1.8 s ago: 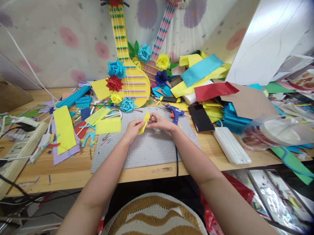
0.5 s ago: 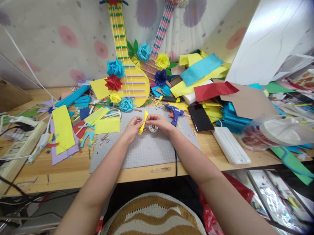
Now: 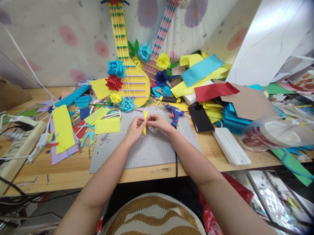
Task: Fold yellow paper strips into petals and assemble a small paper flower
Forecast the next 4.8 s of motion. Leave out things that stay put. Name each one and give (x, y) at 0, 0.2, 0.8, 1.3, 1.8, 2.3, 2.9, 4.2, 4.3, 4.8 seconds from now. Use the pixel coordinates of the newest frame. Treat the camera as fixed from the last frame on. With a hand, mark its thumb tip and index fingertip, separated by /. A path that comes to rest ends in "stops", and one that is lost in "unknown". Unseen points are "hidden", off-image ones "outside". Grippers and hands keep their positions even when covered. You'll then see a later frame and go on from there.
folded yellow paper strip: (145, 123) (144, 123) (141, 121) (143, 122) (143, 122) (140, 121) (139, 121) stops
small tape roll: (153, 128) (151, 129) (148, 127) (151, 125) (150, 126) (147, 124) stops
left hand: (148, 122)/(144, 122) (146, 121)/(142, 123) (140, 120)/(139, 120) (142, 120)/(141, 122) (146, 120)/(143, 122) (141, 119)/(140, 120) (141, 119)/(140, 119) (141, 119)/(140, 121) (141, 119)/(140, 121) (138, 119)/(140, 119)

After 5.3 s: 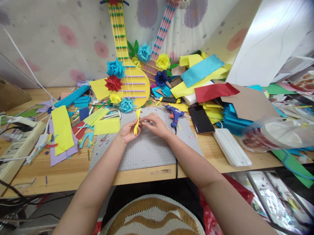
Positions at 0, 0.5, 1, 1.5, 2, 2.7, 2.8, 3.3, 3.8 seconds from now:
folded yellow paper strip: (137, 121) (141, 121) (140, 119) (139, 120) (137, 120) (135, 118) (135, 116) (132, 121) (130, 125)
small tape roll: (146, 123) (146, 123) (146, 122) (146, 122) (145, 123) (139, 125) (135, 126) stops
left hand: (138, 120)/(140, 119) (140, 119)/(141, 120) (140, 118)/(140, 122) (139, 119)/(139, 121) (141, 118)/(138, 122) (137, 121)/(135, 120) (136, 120)/(134, 120) (131, 125)/(129, 126) (109, 124)/(110, 116)
right hand: (142, 124)/(139, 122) (142, 124)/(139, 123) (142, 125)/(145, 120) (146, 122)/(148, 120) (144, 123)/(146, 121) (143, 120)/(143, 121) (142, 115)/(141, 115) (119, 113)/(116, 113) (116, 113)/(109, 109)

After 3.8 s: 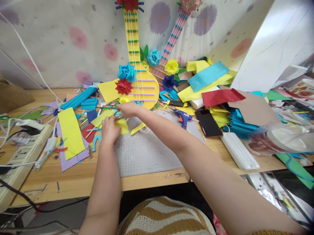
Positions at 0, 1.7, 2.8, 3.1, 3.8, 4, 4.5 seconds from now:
folded yellow paper strip: (138, 129) (138, 129) (138, 129) (140, 126) (144, 122) (143, 126) (144, 121)
white-handled scissors: (119, 114) (142, 110) (161, 110) (162, 113) (153, 120) (147, 124) (154, 120)
small yellow paper sheet: (119, 127) (110, 121) (105, 123) (108, 121) stops
left hand: (118, 127)/(119, 119) (111, 116)/(110, 109) (126, 115)/(123, 107) (142, 123)/(140, 121) (147, 126)/(144, 123) (146, 127)/(144, 123) (144, 124)/(143, 124)
right hand: (125, 116)/(119, 112) (154, 113)/(151, 109) (167, 120)/(167, 117) (165, 122)/(165, 121) (152, 130)/(152, 124) (150, 132)/(150, 126) (152, 132)/(153, 126)

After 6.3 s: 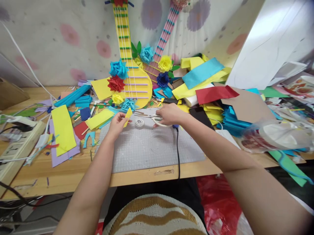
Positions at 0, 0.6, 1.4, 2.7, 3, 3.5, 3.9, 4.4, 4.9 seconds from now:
folded yellow paper strip: (128, 117) (129, 117) (133, 120) (127, 118) (123, 116) (133, 119) (137, 118) (141, 119) (142, 119)
white-handled scissors: (152, 117) (149, 115) (149, 115) (148, 119) (155, 115) (154, 114) (157, 113) stops
left hand: (130, 117)/(126, 117) (130, 118)/(127, 118) (134, 123)/(131, 122) (128, 115)/(125, 116) (125, 114)/(122, 115) (134, 118)/(130, 118) (137, 118)/(132, 119) (142, 119)/(136, 120) (143, 119)/(137, 119)
right hand: (153, 125)/(161, 118) (150, 118)/(155, 112) (147, 119)/(151, 115) (147, 124)/(155, 119) (154, 120)/(162, 118) (154, 119)/(157, 115) (145, 121)/(143, 121) stops

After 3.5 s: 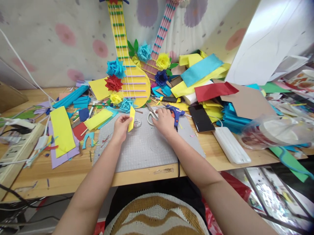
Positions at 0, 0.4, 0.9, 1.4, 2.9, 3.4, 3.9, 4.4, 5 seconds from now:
folded yellow paper strip: (132, 119) (136, 118) (140, 119) (141, 119) (127, 115) stops
left hand: (133, 117)/(128, 118) (136, 117)/(131, 119) (141, 118)/(134, 120) (141, 119)/(136, 119) (137, 125)/(136, 114) (137, 120)/(133, 114) (139, 121)/(135, 114) (136, 120)/(134, 115) (136, 120)/(128, 116)
right hand: (153, 118)/(156, 114) (143, 120)/(142, 121) (142, 120)/(141, 120) (142, 119)/(143, 121) (141, 124)/(142, 122) (143, 124)/(142, 122) stops

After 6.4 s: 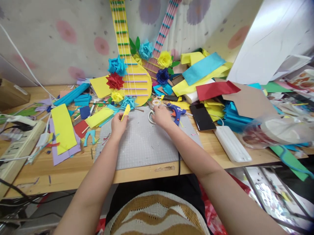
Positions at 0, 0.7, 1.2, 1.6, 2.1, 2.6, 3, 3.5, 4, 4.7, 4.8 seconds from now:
folded yellow paper strip: (126, 113) (141, 119) (143, 121) (142, 122) (143, 126) (143, 123) (142, 125) (143, 125) (147, 126) stops
left hand: (127, 115)/(125, 116) (141, 122)/(137, 117) (142, 123)/(139, 116) (145, 124)/(141, 114) (145, 128)/(143, 119) (143, 124)/(144, 120) (143, 122)/(144, 120) (144, 122)/(143, 117) (145, 127)/(144, 116) (145, 125)/(141, 114) (145, 126)/(141, 118)
right hand: (152, 113)/(152, 110) (150, 119)/(145, 115) (147, 121)/(146, 120) (147, 121)/(144, 120) (149, 118)/(145, 118) (152, 119)/(148, 113) (147, 122)/(148, 120) stops

